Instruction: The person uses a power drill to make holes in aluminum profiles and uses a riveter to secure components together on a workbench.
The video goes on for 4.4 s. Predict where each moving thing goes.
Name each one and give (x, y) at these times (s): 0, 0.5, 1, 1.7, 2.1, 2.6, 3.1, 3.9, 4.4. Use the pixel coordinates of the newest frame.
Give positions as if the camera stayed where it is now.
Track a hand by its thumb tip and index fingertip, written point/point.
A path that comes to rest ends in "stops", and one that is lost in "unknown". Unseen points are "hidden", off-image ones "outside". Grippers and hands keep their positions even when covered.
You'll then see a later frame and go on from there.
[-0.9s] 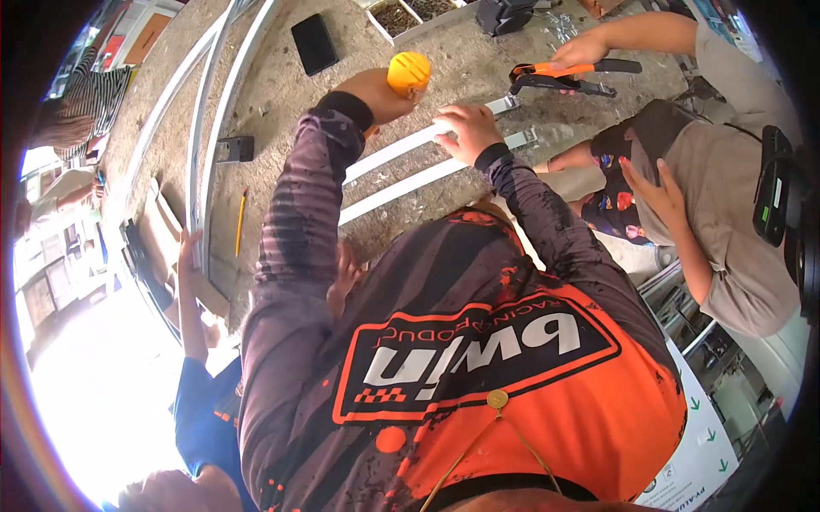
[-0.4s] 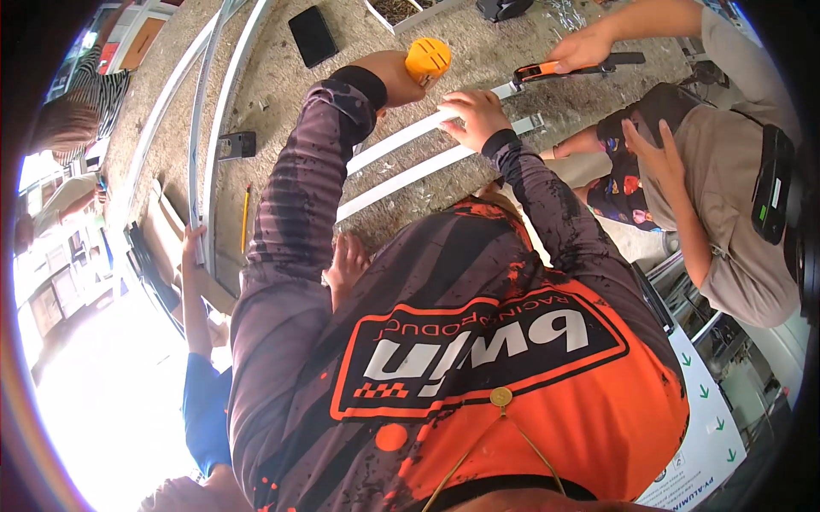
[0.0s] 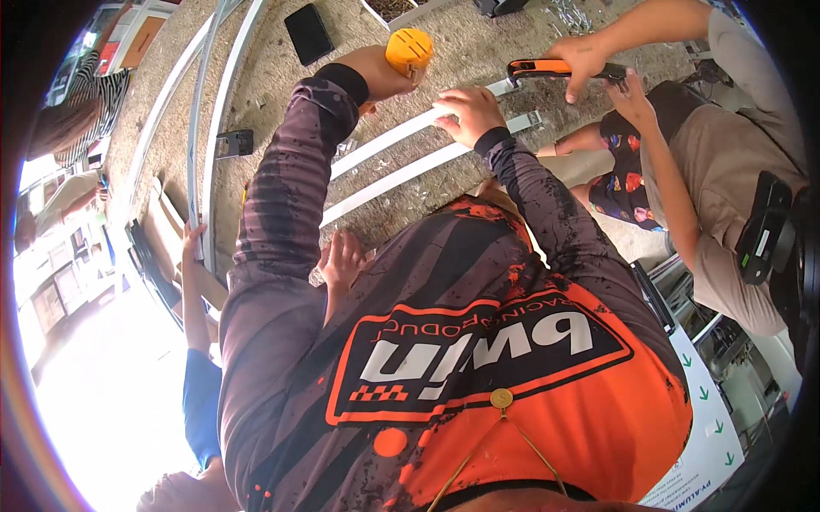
yellow cordless drill: (405, 58) (365, 96) (362, 91) (374, 88) stops
long aluminum profile: (196, 106) (196, 106) (196, 106) (206, 34) (91, 142) (507, 68) (603, 87) (570, 62) (558, 53)
left hand: (411, 86)/(407, 74) (382, 116)/(373, 86) (369, 97)/(360, 61) (204, 149)/(196, 155) (117, 148)/(121, 149) outside (511, 87)/(494, 63) (503, 93)/(493, 82) (498, 98)/(483, 87)
right hand: (438, 121)/(438, 105) (440, 121)/(438, 104) (441, 122)/(444, 89) (442, 125)/(449, 102) (436, 124)/(441, 105) (524, 61)/(509, 28) (506, 40)/(502, 26) (523, 41)/(498, 41) (530, 48)/(487, 46)

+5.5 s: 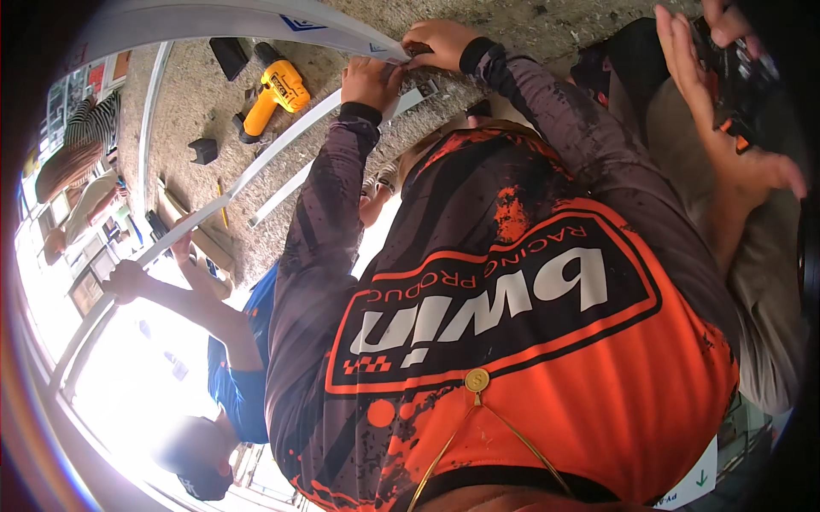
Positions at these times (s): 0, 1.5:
long aluminum profile: (243, 18) outside
right hand: (408, 65)/(403, 43) (340, 58)/(333, 43)

